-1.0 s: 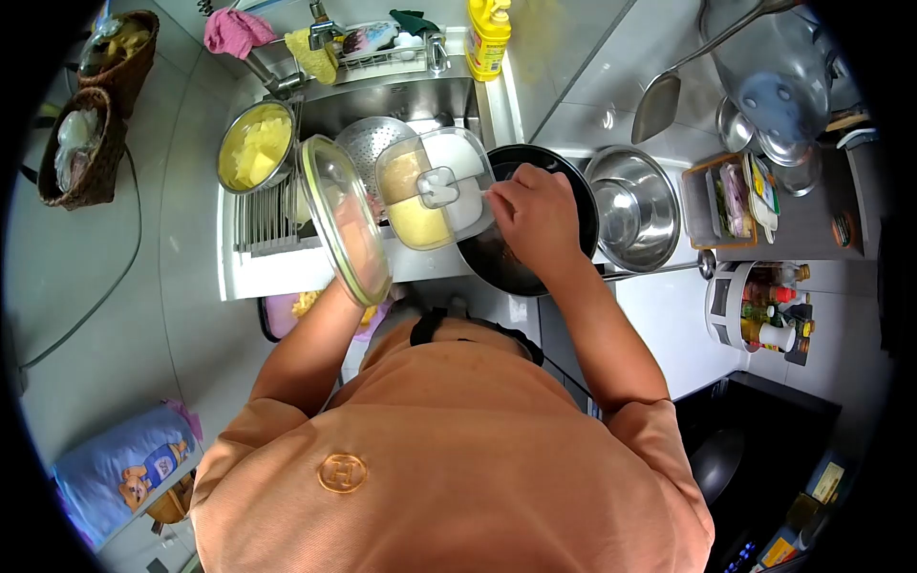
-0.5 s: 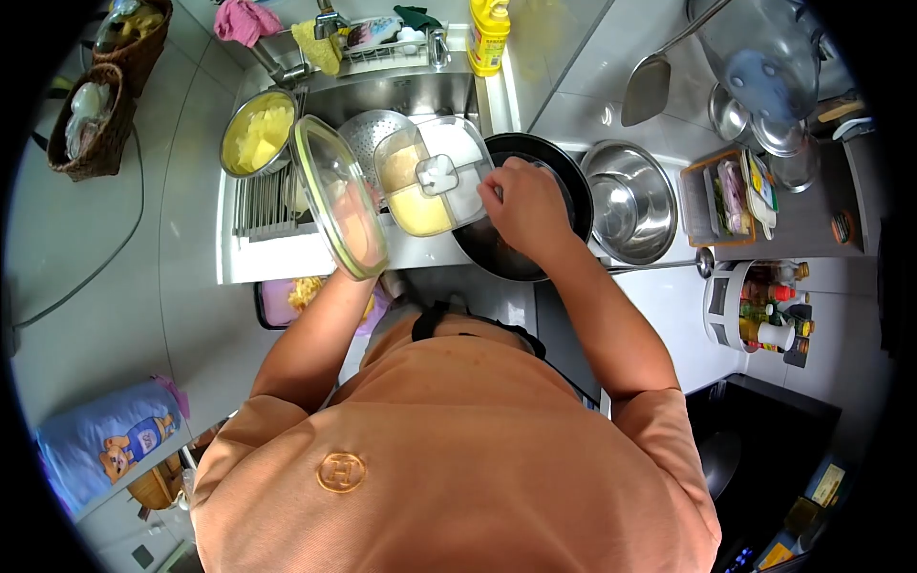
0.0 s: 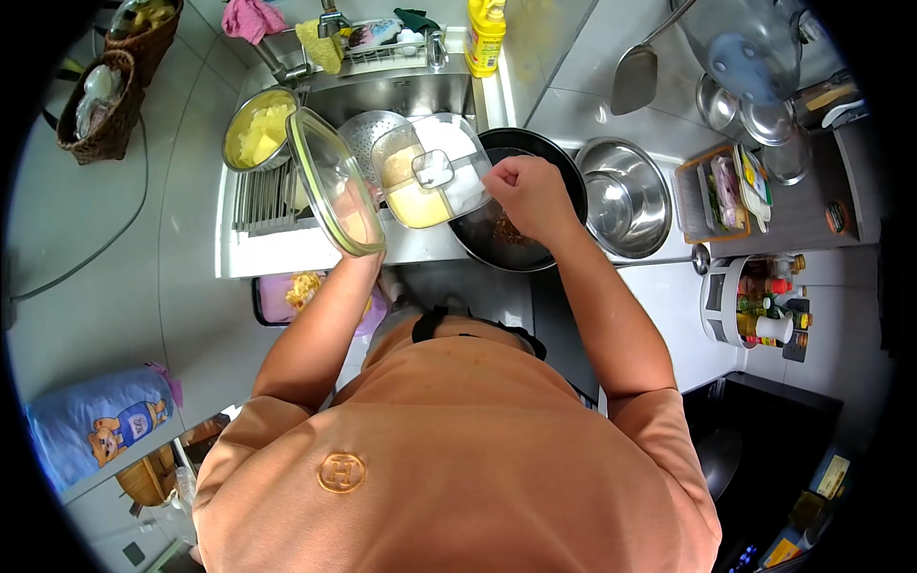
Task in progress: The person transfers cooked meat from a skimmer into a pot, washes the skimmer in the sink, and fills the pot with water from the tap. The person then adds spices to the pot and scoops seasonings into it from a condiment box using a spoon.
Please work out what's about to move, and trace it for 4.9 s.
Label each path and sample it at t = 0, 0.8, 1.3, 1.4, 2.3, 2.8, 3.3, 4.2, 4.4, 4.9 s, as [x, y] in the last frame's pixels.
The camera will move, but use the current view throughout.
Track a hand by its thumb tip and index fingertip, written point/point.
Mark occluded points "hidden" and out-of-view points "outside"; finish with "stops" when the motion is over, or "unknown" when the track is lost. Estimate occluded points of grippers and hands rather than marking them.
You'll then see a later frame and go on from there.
clear divided condiment box: [431, 169] [396, 166] [412, 159] [420, 162] [439, 165] [419, 167] [417, 164] [435, 172] [433, 169] [404, 172]
clear lid with green rim: [335, 182] [289, 191] [303, 180] [316, 178] [343, 172] [316, 175] [313, 179] [342, 177] [339, 173] [303, 184]
small white seasoning spoon: [471, 186] [515, 182] [525, 155] [509, 150] [480, 182] [540, 163] [556, 178] [473, 194] [476, 188] [537, 169]
left hand: [354, 172]/[363, 184] [320, 180]/[329, 186] [330, 168]/[339, 169] [338, 168]/[346, 169] [361, 167]/[368, 172] [340, 171]/[349, 173] [335, 174]/[346, 174] [351, 173]/[361, 178] [353, 172]/[362, 178] [326, 181]/[335, 184]
right hand: [490, 181]/[494, 186] [539, 183]/[541, 180] [546, 171]/[549, 168] [538, 164]/[540, 161] [496, 174]/[501, 180] [566, 162]/[559, 170] [570, 187]/[574, 186] [487, 186]/[491, 189] [494, 177]/[499, 180] [561, 170]/[558, 171]

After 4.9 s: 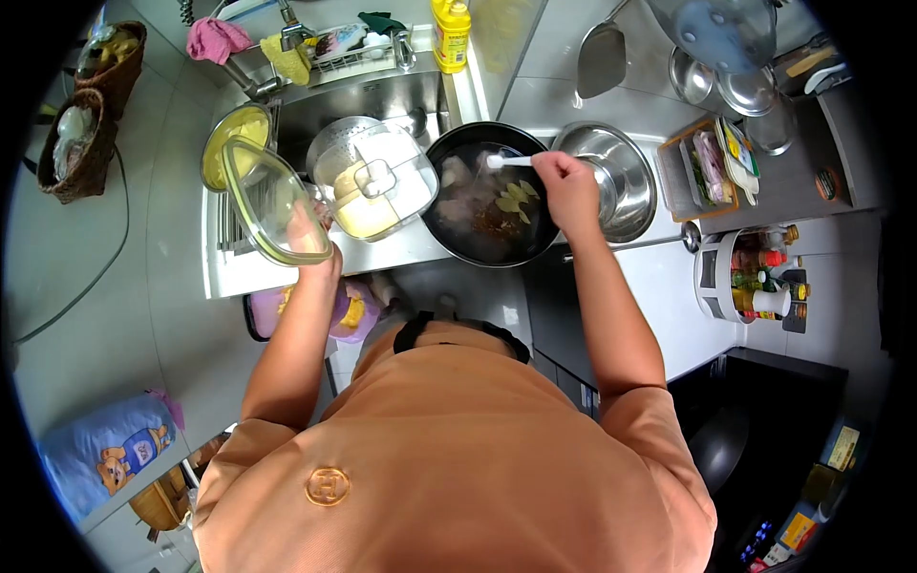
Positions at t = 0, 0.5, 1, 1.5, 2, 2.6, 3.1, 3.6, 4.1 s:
clear divided condiment box: [375, 178] [389, 176] [406, 177] [409, 175] [371, 187] [375, 179] [415, 189] [414, 197] [409, 193]
clear lid with green rim: [277, 201] [288, 196] [327, 188] [317, 189] [273, 213] [274, 207] [312, 199] stops
small white seasoning spoon: [509, 162] [519, 161] [445, 190] [449, 188] [502, 154] [542, 180] [448, 144] [440, 166] [450, 152]
left hand: [298, 195]/[309, 196] [310, 188]/[319, 188] [321, 187]/[340, 192] [329, 186]/[339, 192] [297, 203]/[306, 204] [298, 199]/[307, 197] [330, 193]/[341, 193] [331, 199]/[341, 202] [331, 198]/[339, 203]
right hand: [533, 160]/[531, 161] [535, 174]/[540, 171] [455, 188]/[464, 190] [464, 174]/[469, 181] [527, 154]/[519, 160] [560, 188]/[563, 184] [472, 148]/[477, 143] [464, 157]/[473, 163] [479, 148]/[476, 162]

